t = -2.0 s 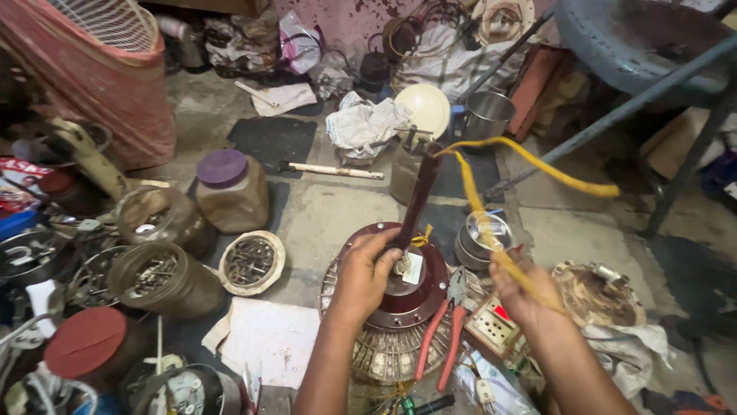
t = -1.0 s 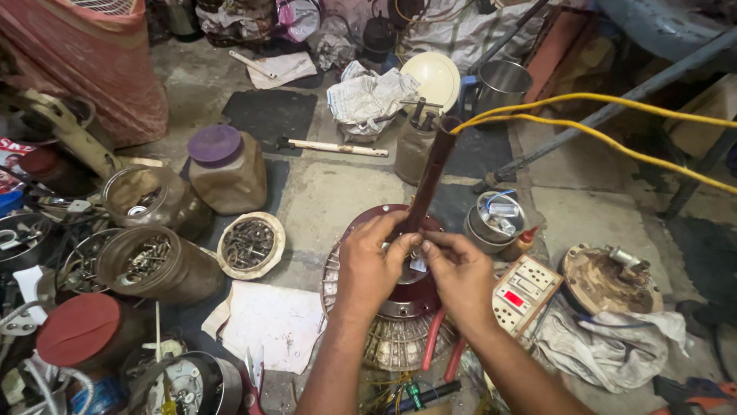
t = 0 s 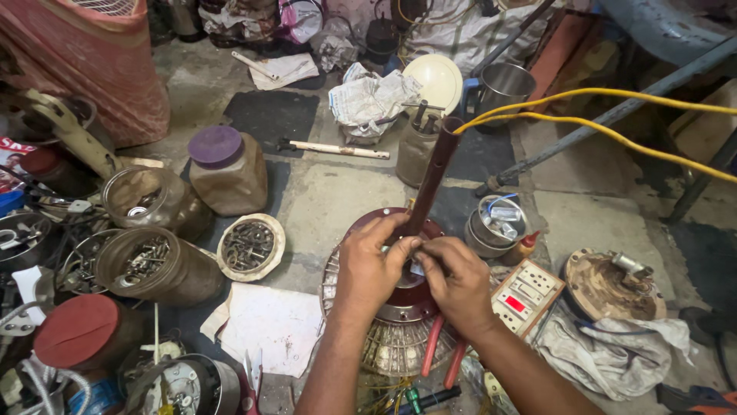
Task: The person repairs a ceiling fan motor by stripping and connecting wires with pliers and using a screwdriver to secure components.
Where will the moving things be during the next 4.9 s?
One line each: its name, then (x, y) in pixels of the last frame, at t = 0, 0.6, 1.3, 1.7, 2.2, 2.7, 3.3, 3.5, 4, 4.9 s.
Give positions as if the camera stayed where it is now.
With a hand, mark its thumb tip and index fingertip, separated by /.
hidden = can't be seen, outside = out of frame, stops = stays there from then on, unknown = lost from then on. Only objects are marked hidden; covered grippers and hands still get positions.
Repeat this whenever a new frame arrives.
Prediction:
silver cylindrical capacitor: hidden hidden hidden hidden hidden (386, 241) (380, 243) (377, 241) (378, 239) (380, 221)
left hand: (414, 237)/(408, 216) (414, 238)/(409, 217) (416, 239)/(408, 216) (415, 238)/(407, 216) (415, 239)/(410, 218) (364, 248)/(360, 219) (378, 256)/(366, 260) (371, 255)/(359, 247) (373, 247)/(356, 245) (371, 217)/(361, 216)
right hand: (422, 253)/(425, 245) (423, 255)/(426, 245) (423, 254)/(430, 240) (418, 252)/(424, 239) (450, 263)/(431, 234) (427, 261)/(428, 230) (407, 252)/(413, 235) (407, 252)/(412, 234) (409, 253)/(412, 236) (405, 256)/(400, 230)

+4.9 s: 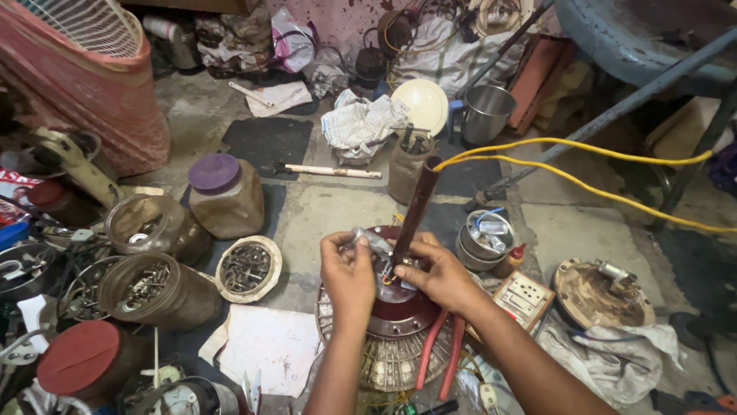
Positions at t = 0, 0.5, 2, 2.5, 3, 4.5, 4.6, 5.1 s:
red-handled pliers: (441, 346) (441, 346) (441, 346) (441, 346) (441, 346) (441, 346) (450, 329) (463, 346)
silver cylindrical capacitor: (371, 241) (423, 247) (389, 279) (391, 278) (384, 254) (388, 248) (386, 247) hidden
left hand: (362, 238)/(352, 237) (390, 241)/(396, 236) (380, 283)/(378, 260) (389, 285)/(380, 258) (371, 269)/(380, 242) (393, 273)/(385, 233) (381, 262)/(381, 230) (410, 283)/(390, 242)
right hand: (395, 273)/(390, 249) (423, 254)/(424, 233) (387, 295)/(395, 270) (398, 297)/(406, 249) (420, 287)/(422, 252) (461, 331)/(465, 334) (449, 359)/(446, 362) outside/(469, 389)

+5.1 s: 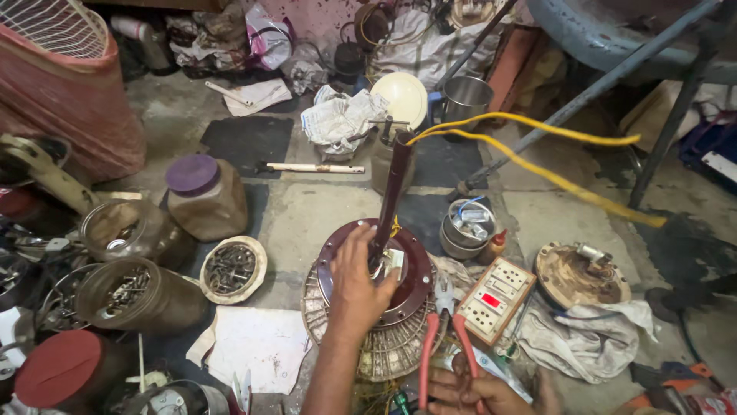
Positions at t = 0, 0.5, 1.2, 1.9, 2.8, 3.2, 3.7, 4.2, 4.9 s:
red-handled pliers: (444, 325) (457, 298) (418, 296) (417, 292) (416, 301) (408, 290) (416, 302) (410, 295) (408, 288)
right hand: (467, 399)/(458, 373) (475, 343)/(454, 289) (463, 338)/(431, 282) (461, 322)/(441, 277) (456, 333)/(427, 282) (457, 319)/(447, 280) (467, 338)/(437, 285) (473, 312)/(457, 274) (469, 325)/(470, 271)

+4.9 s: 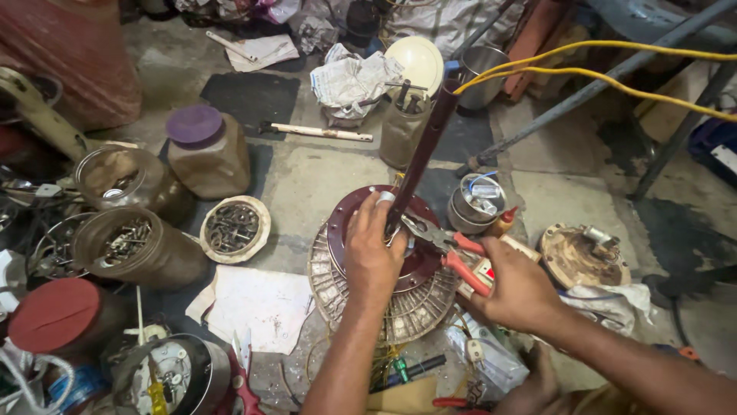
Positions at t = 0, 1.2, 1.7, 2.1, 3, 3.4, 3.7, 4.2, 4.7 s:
right hand: (477, 295)/(481, 243) (481, 294)/(486, 236) (474, 293)/(487, 228) (483, 290)/(502, 223) (482, 295)/(493, 226) (481, 296)/(496, 247) (480, 282)/(490, 230) (498, 280)/(488, 225) (498, 280)/(487, 225)

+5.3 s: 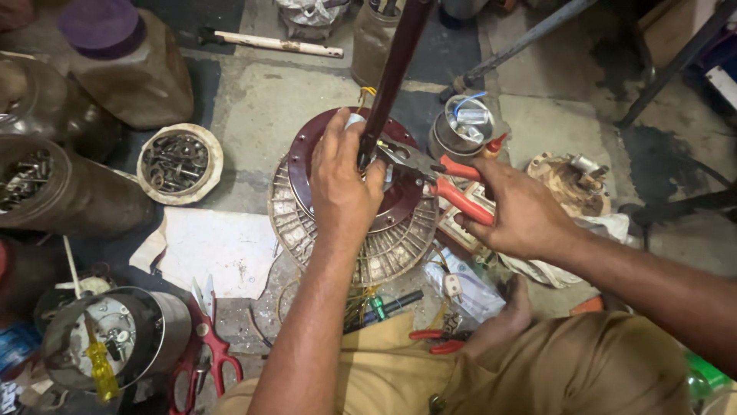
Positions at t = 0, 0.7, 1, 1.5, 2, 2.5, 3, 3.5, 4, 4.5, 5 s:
maroon ceiling fan motor with downrod: (357, 171) (358, 169) (367, 163) (362, 172) (359, 172) (366, 180) (383, 201) (373, 175) (376, 170) stops
red-handled pliers: (440, 179) (438, 182) (450, 182) (443, 172) (442, 173) (443, 179) (526, 337) hidden hidden hidden hidden
silver cylindrical capacitor: (355, 122) (356, 119) (364, 110) (357, 122) (357, 124) (359, 128) hidden hidden hidden hidden hidden
left hand: (378, 163)/(361, 122) (376, 164)/(363, 121) (379, 160)/(366, 113) (381, 165)/(363, 121) (380, 165)/(361, 122) (384, 168)/(365, 127) (425, 123)/(411, 96) (400, 88)/(392, 71) (401, 88)/(388, 80) (406, 86)/(395, 69) (389, 95)/(390, 80)
right hand: (469, 221)/(470, 162) (480, 238)/(473, 172) (481, 250)/(463, 188) (483, 220)/(496, 143) (488, 218)/(497, 150) (484, 220)/(496, 146) (491, 311)/(471, 296) (503, 386)/(490, 373) (546, 248)/(527, 241) (511, 225)/(505, 219) (500, 227)/(497, 214)

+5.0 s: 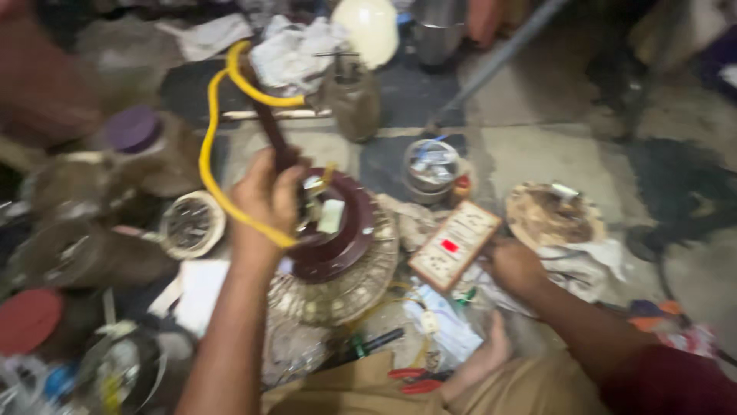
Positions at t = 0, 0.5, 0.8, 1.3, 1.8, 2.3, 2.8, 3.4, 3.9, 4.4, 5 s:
red-handled pliers: hidden hidden hidden hidden hidden hidden hidden hidden (434, 328) (412, 337) (420, 336)
small metal pin: hidden (500, 251) (485, 251) (434, 237) (349, 246) (326, 240) (322, 227) (314, 219) (320, 265) (350, 293) (354, 300)
left hand: (291, 173)/(293, 161) (311, 170)/(309, 156) (313, 174)/(305, 156) (268, 230)/(251, 205) (335, 263)/(340, 251) (321, 246)/(322, 244) (315, 243)/(319, 235) (310, 237)/(314, 218) (308, 271)/(295, 266) (298, 317)/(290, 306) (319, 319)/(311, 305)
right hand: (483, 266)/(482, 253) (497, 268)/(504, 253) (524, 251)/(499, 248) (475, 247)/(464, 233) (361, 252)/(349, 256) (537, 224)/(456, 208) outside (511, 314)/(510, 298) (445, 362)/(457, 316) (433, 390)/(408, 336) (434, 373)/(415, 342)

